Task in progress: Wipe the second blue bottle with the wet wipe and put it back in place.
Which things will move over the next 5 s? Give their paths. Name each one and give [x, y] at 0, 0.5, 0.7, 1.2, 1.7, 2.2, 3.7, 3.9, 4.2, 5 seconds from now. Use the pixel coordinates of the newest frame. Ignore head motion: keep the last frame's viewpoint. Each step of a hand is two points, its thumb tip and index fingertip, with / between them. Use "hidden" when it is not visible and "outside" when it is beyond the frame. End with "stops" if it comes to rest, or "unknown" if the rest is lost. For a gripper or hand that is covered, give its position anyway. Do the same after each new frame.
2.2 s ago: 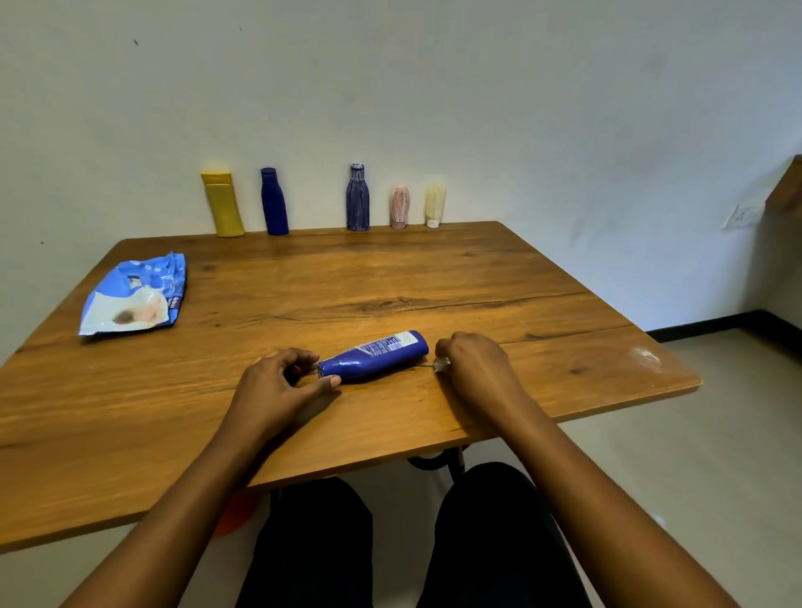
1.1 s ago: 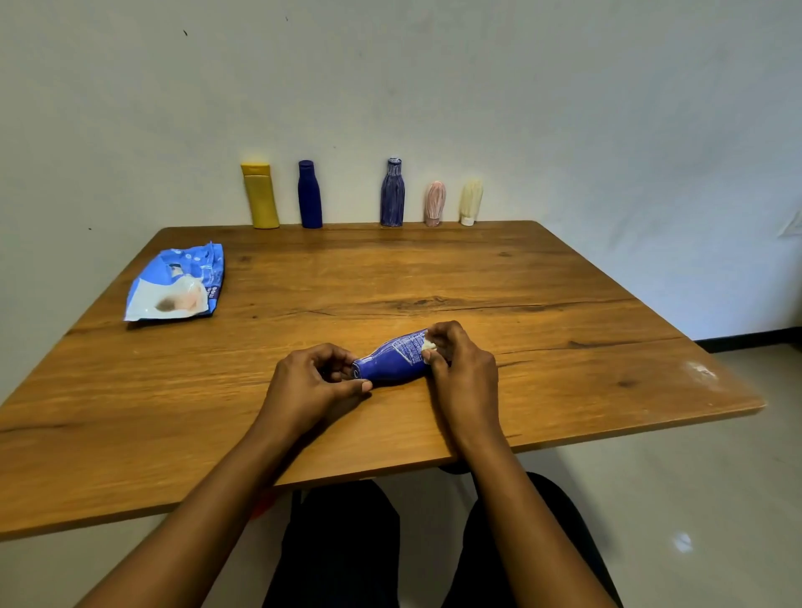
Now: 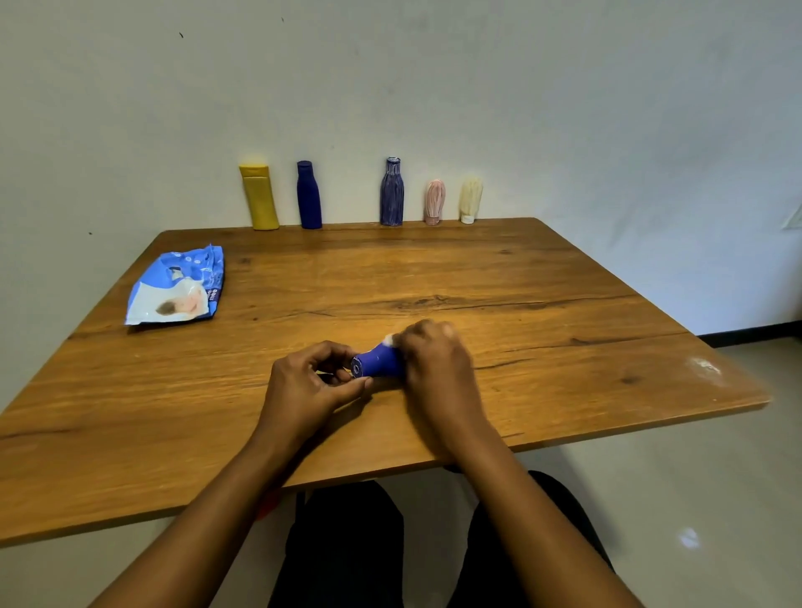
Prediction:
blue bottle with white label: [388, 357] [397, 356] [397, 354] [394, 356] [393, 355] [400, 353] [406, 359] [403, 358] [400, 351] [388, 356]
crumpled white wet wipe: [390, 340] [413, 331] [422, 329] [400, 333] [397, 336] [421, 325] [433, 339] [431, 344] [432, 337] [394, 338]
right hand: [399, 357]/[393, 334] [424, 342]/[417, 331] [432, 338]/[424, 326] [411, 350]/[405, 334] [408, 358]/[402, 335] [430, 345]/[429, 323] [446, 328]/[432, 320] [433, 337]/[428, 330] [430, 337]/[427, 314] [395, 334]/[388, 316]

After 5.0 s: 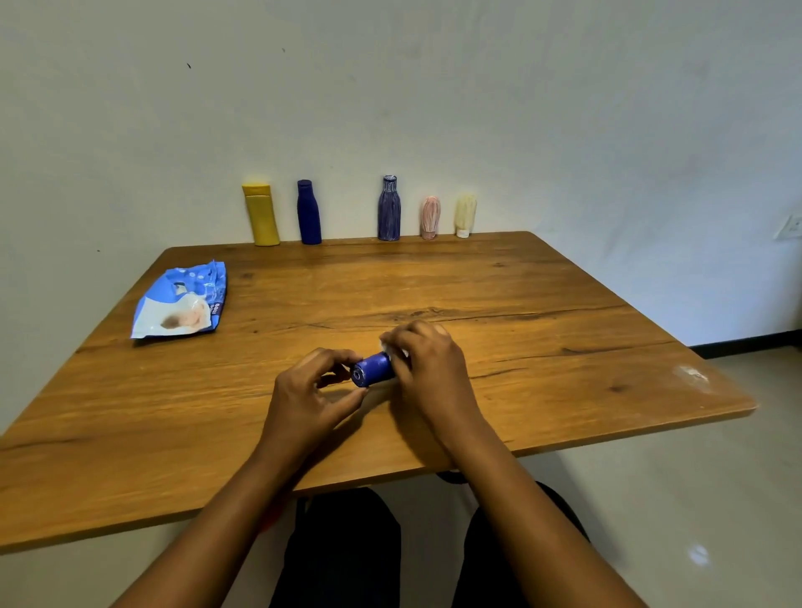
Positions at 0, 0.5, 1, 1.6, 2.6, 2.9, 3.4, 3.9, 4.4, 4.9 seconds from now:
blue bottle with white label: [381, 366] [368, 368] [401, 357] [381, 365] [427, 355] [400, 360] [397, 360] [396, 354] [374, 358] [382, 356]
crumpled white wet wipe: [387, 349] [418, 341] [445, 334] hidden hidden [440, 358] [430, 347] [469, 346] [482, 346] [427, 300]
left hand: [364, 393]/[362, 357] [366, 391]/[359, 353] [369, 391]/[361, 354] [365, 393]/[359, 357] [370, 395]/[361, 362] [367, 394]/[369, 358] [361, 395]/[369, 360] [365, 389]/[357, 356] [393, 306]/[377, 290] [385, 315]/[380, 295]
right hand: [388, 345]/[381, 328] [375, 366]/[369, 351] [450, 330]/[440, 317] [395, 353]/[384, 334] [367, 388]/[354, 360] [445, 347]/[439, 335] [435, 340]/[428, 328] [474, 337]/[467, 329] [490, 336]/[480, 329] [430, 293]/[423, 274]

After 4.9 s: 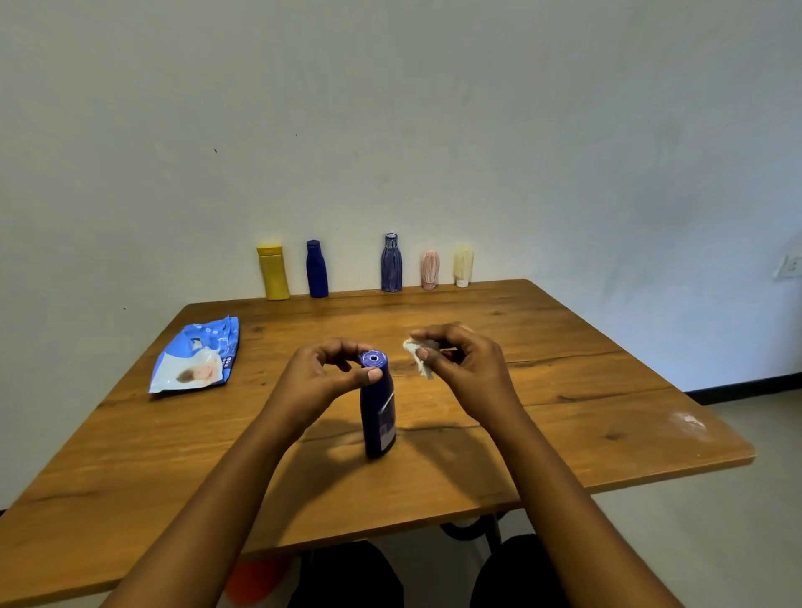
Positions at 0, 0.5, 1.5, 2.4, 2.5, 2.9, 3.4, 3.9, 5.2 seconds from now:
blue bottle with white label: [377, 407] [378, 411] [381, 408] [384, 412] [384, 412] [377, 412] [377, 414] [377, 411] [359, 414]
crumpled white wet wipe: [417, 355] [384, 370] [385, 356] [396, 359] [403, 351] [407, 347] [412, 343] [385, 352] [436, 400]
left hand: [379, 369]/[375, 350] [376, 373]/[374, 355] [387, 376]/[381, 347] [390, 383]/[387, 351] [394, 382]/[389, 347] [379, 380]/[375, 354] [379, 382]/[376, 355] [378, 379]/[376, 354] [308, 412]/[311, 399]
right hand: [420, 348]/[413, 331] [381, 362]/[362, 354] [377, 346]/[360, 333] [394, 349]/[374, 337] [403, 337]/[383, 327] [420, 373]/[404, 360] [415, 346]/[401, 333] [391, 357]/[376, 341] [441, 389]/[431, 380]

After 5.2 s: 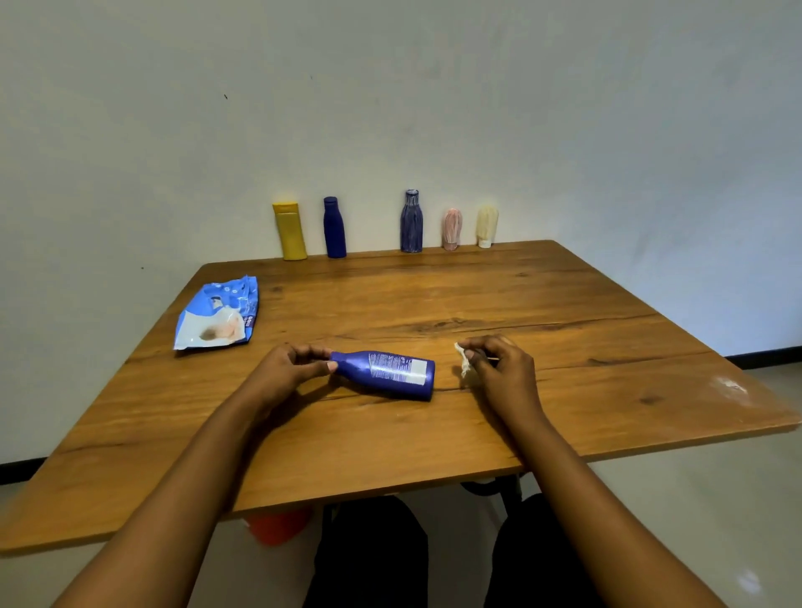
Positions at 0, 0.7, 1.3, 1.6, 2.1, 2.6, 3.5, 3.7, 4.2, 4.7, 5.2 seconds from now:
blue bottle with white label: [385, 374] [401, 377] [418, 336] [419, 334] [411, 335] [424, 329] [422, 322] [427, 324] [430, 313] [385, 347] [388, 366]
crumpled white wet wipe: [465, 361] [480, 363] [444, 324] [443, 312] [440, 323] [451, 298] [450, 335] [481, 277] [514, 316] [494, 343] [443, 357]
left hand: [334, 370]/[336, 358] [432, 387]/[430, 355] [447, 350]/[442, 302] [446, 347]/[441, 296] [438, 352]/[434, 300] [451, 345]/[447, 292] [450, 341]/[446, 287] [452, 342]/[446, 286] [430, 336]/[413, 279] [370, 365]/[351, 325] [353, 391]/[350, 348]
right hand: [470, 350]/[460, 340] [486, 351]/[479, 344] [455, 337]/[444, 322] [453, 324]/[440, 307] [453, 327]/[437, 313] [461, 307]/[449, 290] [460, 330]/[438, 317] [486, 278]/[472, 258] [515, 317]/[514, 301] [496, 342]/[498, 329] [451, 354]/[441, 343]

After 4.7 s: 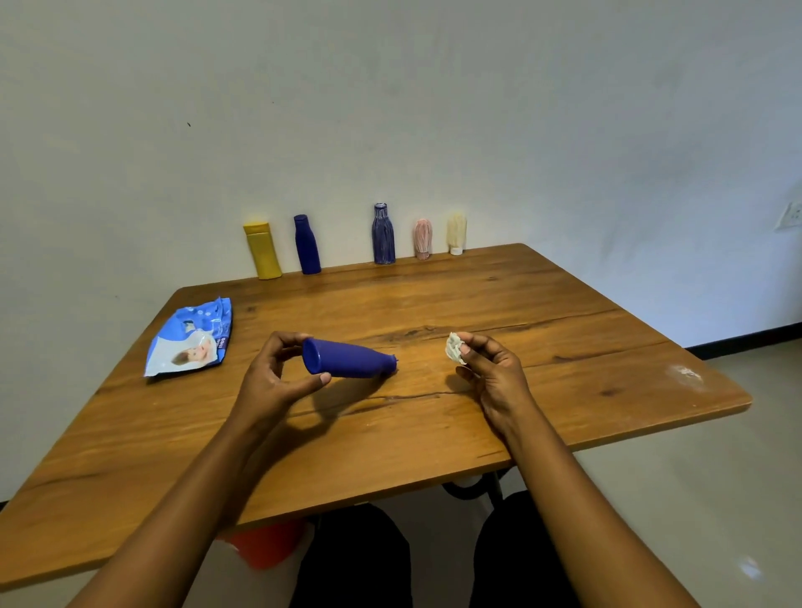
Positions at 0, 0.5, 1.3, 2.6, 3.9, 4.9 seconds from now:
blue bottle with white label: [348, 360] [354, 378] [354, 382] [348, 230] [344, 240] [345, 241]
crumpled white wet wipe: [455, 349] [407, 365] [391, 368] [456, 305] [451, 291] [452, 289]
left hand: [334, 379]/[313, 341] [321, 406]/[315, 363] [322, 414]/[317, 373] [353, 256]/[330, 256] [360, 261]/[331, 265] [365, 261]/[331, 262]
right hand: [458, 347]/[458, 334] [415, 362]/[403, 352] [393, 373]/[386, 360] [458, 306]/[456, 295] [451, 294]/[450, 281] [453, 290]/[452, 279]

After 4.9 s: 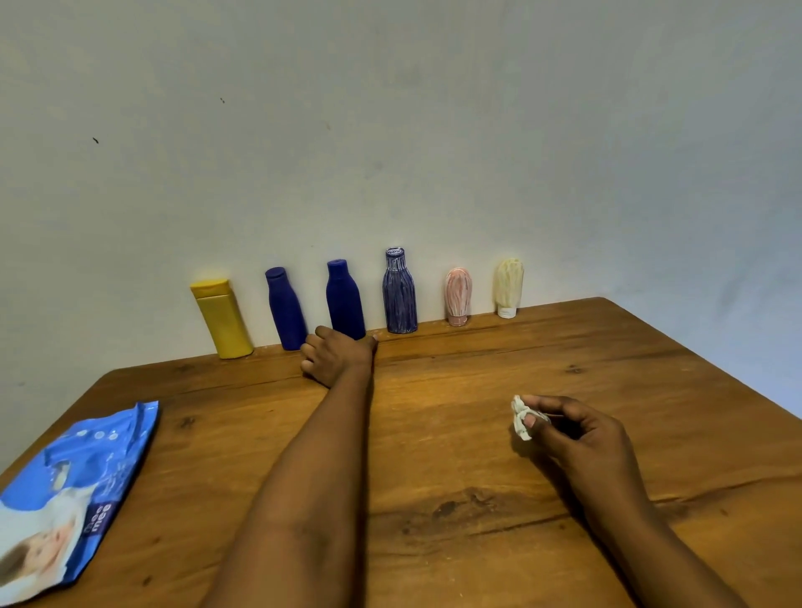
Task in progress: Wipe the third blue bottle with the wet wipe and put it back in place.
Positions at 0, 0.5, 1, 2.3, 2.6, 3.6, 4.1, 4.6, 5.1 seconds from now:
crumpled white wet wipe: [523, 417] [533, 406] [531, 407] outside outside outside outside outside outside
blue bottle with white streaks: [399, 292] [399, 292] [400, 292] outside outside outside outside outside outside
left hand: [372, 332]/[322, 333] [384, 246]/[407, 222] [387, 258]/[407, 241] outside outside outside outside outside outside
right hand: [524, 417]/[522, 397] [534, 406]/[533, 387] [531, 406]/[532, 388] outside outside outside outside outside outside

